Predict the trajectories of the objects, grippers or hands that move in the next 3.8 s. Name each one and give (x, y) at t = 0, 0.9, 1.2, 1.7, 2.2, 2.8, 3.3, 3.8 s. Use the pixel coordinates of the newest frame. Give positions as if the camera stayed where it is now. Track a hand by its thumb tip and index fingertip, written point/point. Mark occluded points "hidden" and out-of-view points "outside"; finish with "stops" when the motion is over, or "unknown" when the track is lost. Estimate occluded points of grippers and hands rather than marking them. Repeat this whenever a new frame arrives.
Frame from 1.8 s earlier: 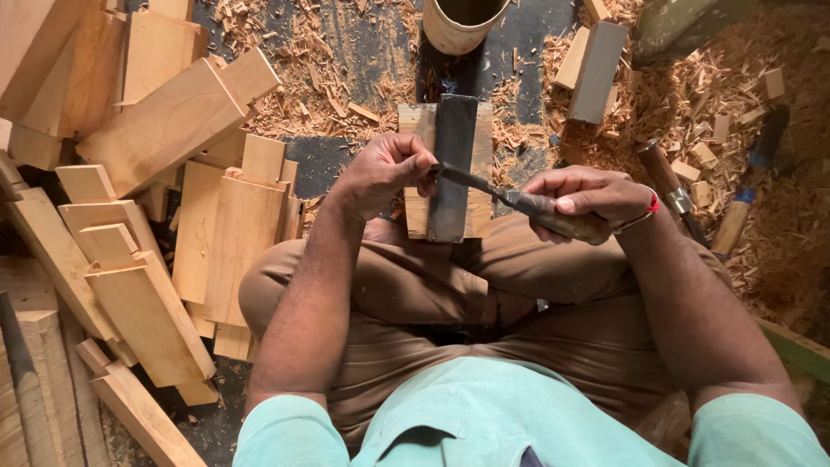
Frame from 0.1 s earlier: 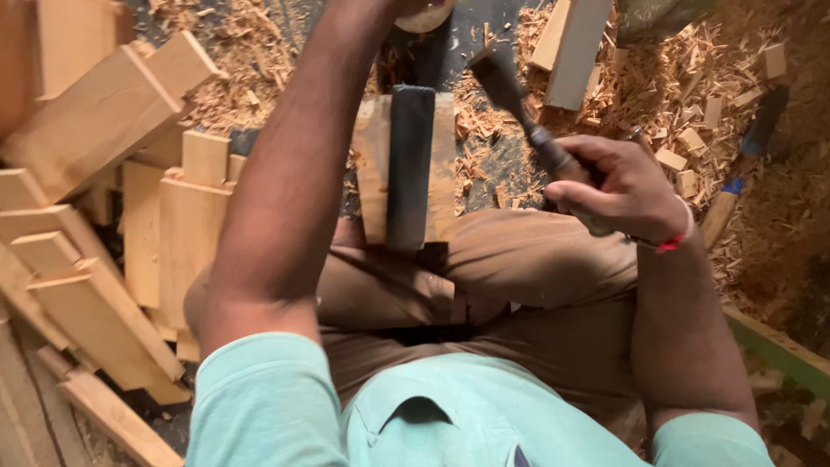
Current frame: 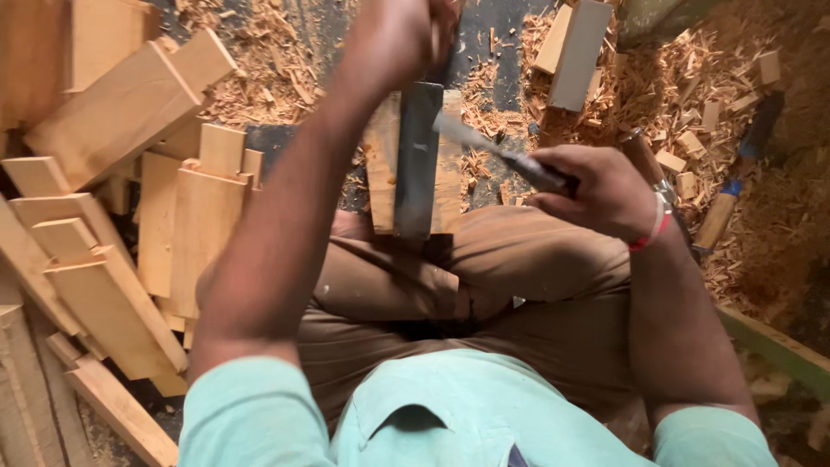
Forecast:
wide chisel with dark wooden handle: (511, 158) (493, 149) (494, 170) (492, 148) (503, 142) (485, 151) (476, 155) (478, 148)
right hand: (535, 200)/(531, 160) (507, 182)/(510, 145) (505, 183)/(510, 164) (505, 182)/(510, 154) (511, 174)/(516, 150) (499, 177)/(500, 140) (492, 184)/(496, 150) (497, 175)/(503, 147)

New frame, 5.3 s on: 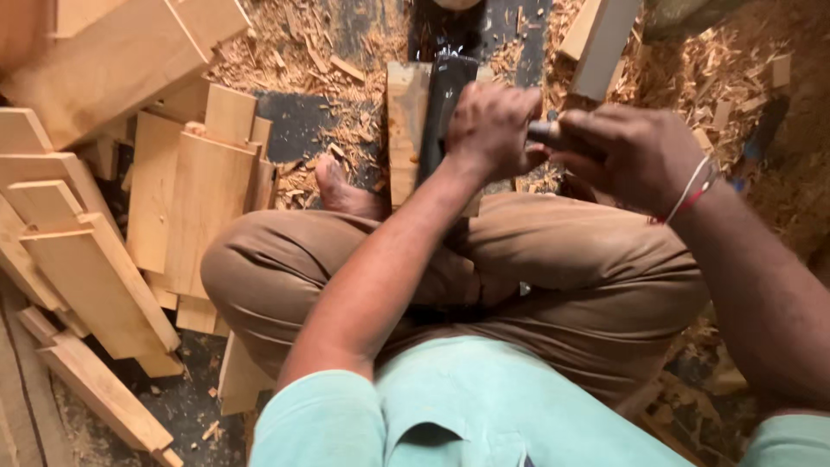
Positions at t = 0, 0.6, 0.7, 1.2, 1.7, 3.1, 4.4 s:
wide chisel with dark wooden handle: (536, 131) (540, 182) (536, 212) (541, 220) (538, 212) (538, 153) (538, 123)
left hand: (558, 143)/(527, 121) (551, 181)/(528, 171) (543, 196)/(524, 193) (555, 205)/(531, 197) (540, 189)/(532, 190) (554, 163)/(527, 144) (548, 129)/(532, 115)
right hand: (558, 161)/(567, 131) (562, 206)/(567, 180) (562, 226)/(564, 201) (565, 231)/(569, 206) (563, 224)/(570, 202) (560, 181)/(569, 154) (564, 157)/(574, 140)

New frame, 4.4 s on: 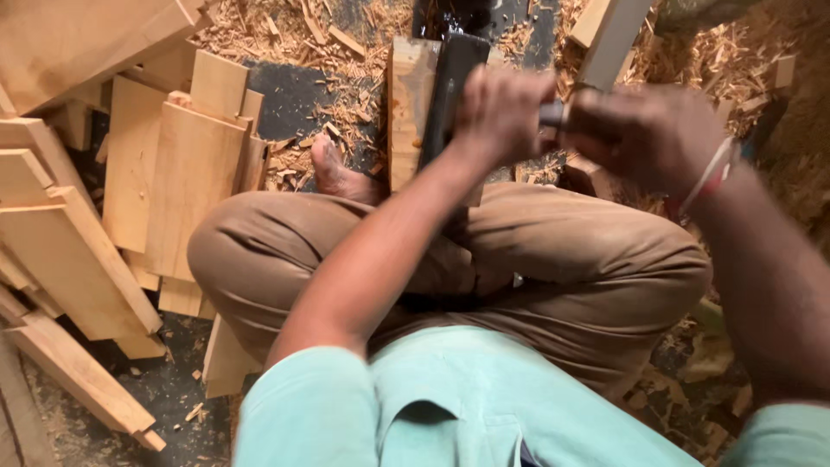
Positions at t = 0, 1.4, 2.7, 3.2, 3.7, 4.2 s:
wide chisel with dark wooden handle: (547, 114) (534, 230) (549, 115) (553, 119) (552, 129) (551, 127)
left hand: (558, 120)/(541, 105) (555, 231)/(523, 203) (566, 112)/(538, 108) (567, 120)/(539, 114) (566, 134)/(539, 122) (558, 135)/(542, 120)
right hand: (573, 150)/(584, 132) (553, 247)/(564, 221) (576, 141)/(585, 113) (576, 148)/(587, 114) (569, 163)/(582, 128) (568, 166)/(581, 140)

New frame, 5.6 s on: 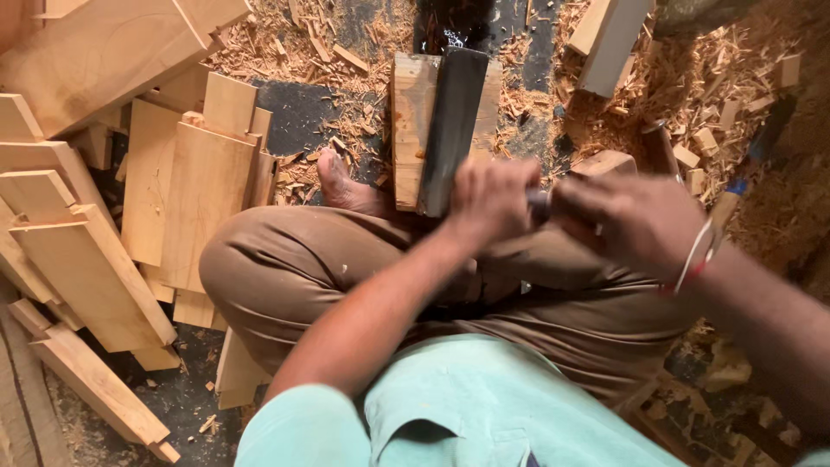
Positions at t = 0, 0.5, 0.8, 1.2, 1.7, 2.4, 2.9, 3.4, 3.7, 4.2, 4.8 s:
wide chisel with dark wooden handle: (537, 202) (532, 207) (539, 155) (556, 122) (557, 152) (545, 161) (543, 150) (542, 149) (534, 195) (528, 190) (537, 154)
left hand: (540, 176)/(524, 180) (517, 185)/(521, 194) (541, 142)/(524, 147) (576, 143)/(542, 129) (567, 148)/(540, 146) (534, 148)/(531, 157) (547, 142)/(530, 146) (560, 152)/(531, 144) (537, 172)/(521, 178) (531, 161)/(515, 178) (546, 153)/(529, 155)
right hand: (564, 220)/(563, 190) (556, 227)/(561, 200) (555, 185)/(567, 160) (569, 171)/(588, 149) (573, 191)/(589, 172) (569, 195)/(578, 165) (568, 184)/(573, 154) (565, 182)/(574, 151) (559, 203)/(569, 186) (555, 207)/(554, 176) (561, 194)/(571, 172)

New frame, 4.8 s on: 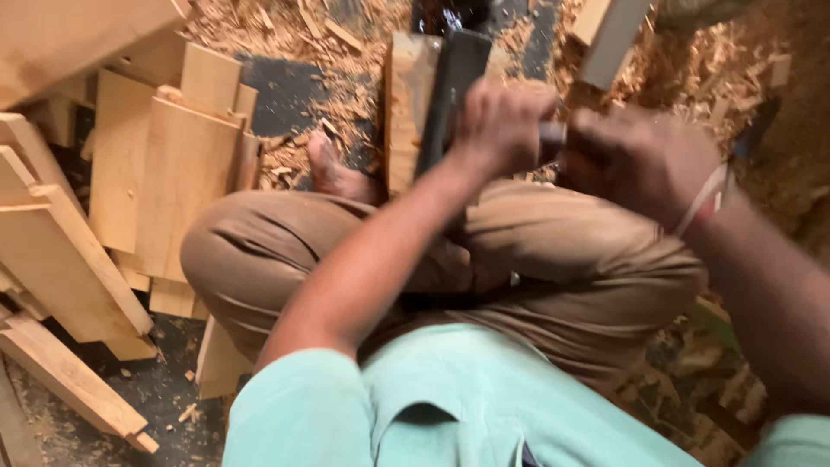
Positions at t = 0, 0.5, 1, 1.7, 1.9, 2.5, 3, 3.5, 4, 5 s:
wide chisel with dark wooden handle: (549, 134) (543, 162) (538, 190) (560, 124) (535, 200) (523, 197) (528, 191) (524, 180) (523, 187) (533, 163)
left hand: (557, 133)/(539, 135) (546, 152)/(530, 152) (545, 170)/(526, 169) (575, 128)/(549, 108) (536, 178)/(526, 178) (521, 185)/(516, 183) (540, 195)/(515, 181) (536, 181)/(512, 169) (531, 187)/(514, 171) (536, 153)/(520, 152)
right hand: (572, 175)/(583, 153) (563, 187)/(568, 165) (562, 193)/(575, 182) (574, 152)/(593, 128) (560, 216)/(570, 200) (549, 220)/(552, 190) (544, 205)/(553, 189) (538, 196)/(544, 178) (539, 206)/(546, 178) (550, 188)/(563, 170)

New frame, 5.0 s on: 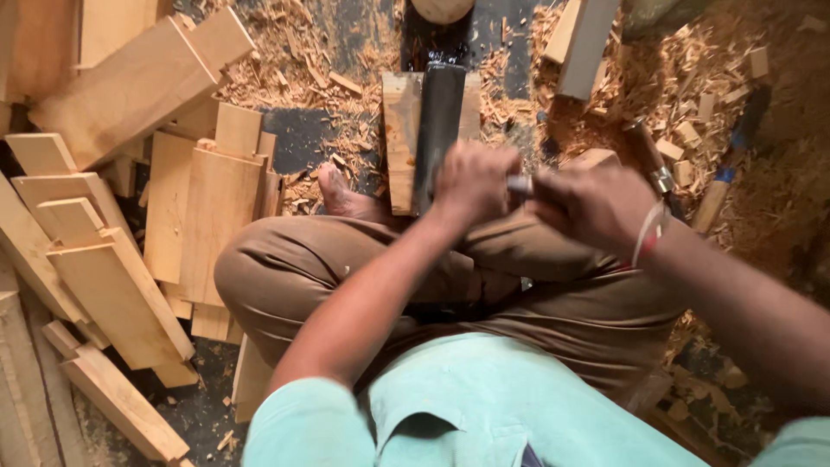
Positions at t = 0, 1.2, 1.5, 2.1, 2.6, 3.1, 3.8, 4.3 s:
wide chisel with dark wooden handle: (517, 184) (513, 198) (521, 143) (513, 186) (528, 113) (552, 304) (507, 200) (501, 183)
left hand: (520, 175)/(506, 176) (510, 181)/(501, 179) (509, 137)/(510, 137) (503, 176)/(500, 174) (527, 134)/(516, 56) (474, 282)/(468, 260) (446, 160)/(434, 175) (450, 148)/(428, 167)
right hand: (533, 205)/(545, 187) (532, 210)/(542, 190) (539, 169)/(550, 146) (530, 204)/(537, 179) (563, 144)/(575, 123) (586, 335)/(595, 305) (527, 232)/(543, 201) (520, 206)/(533, 172)

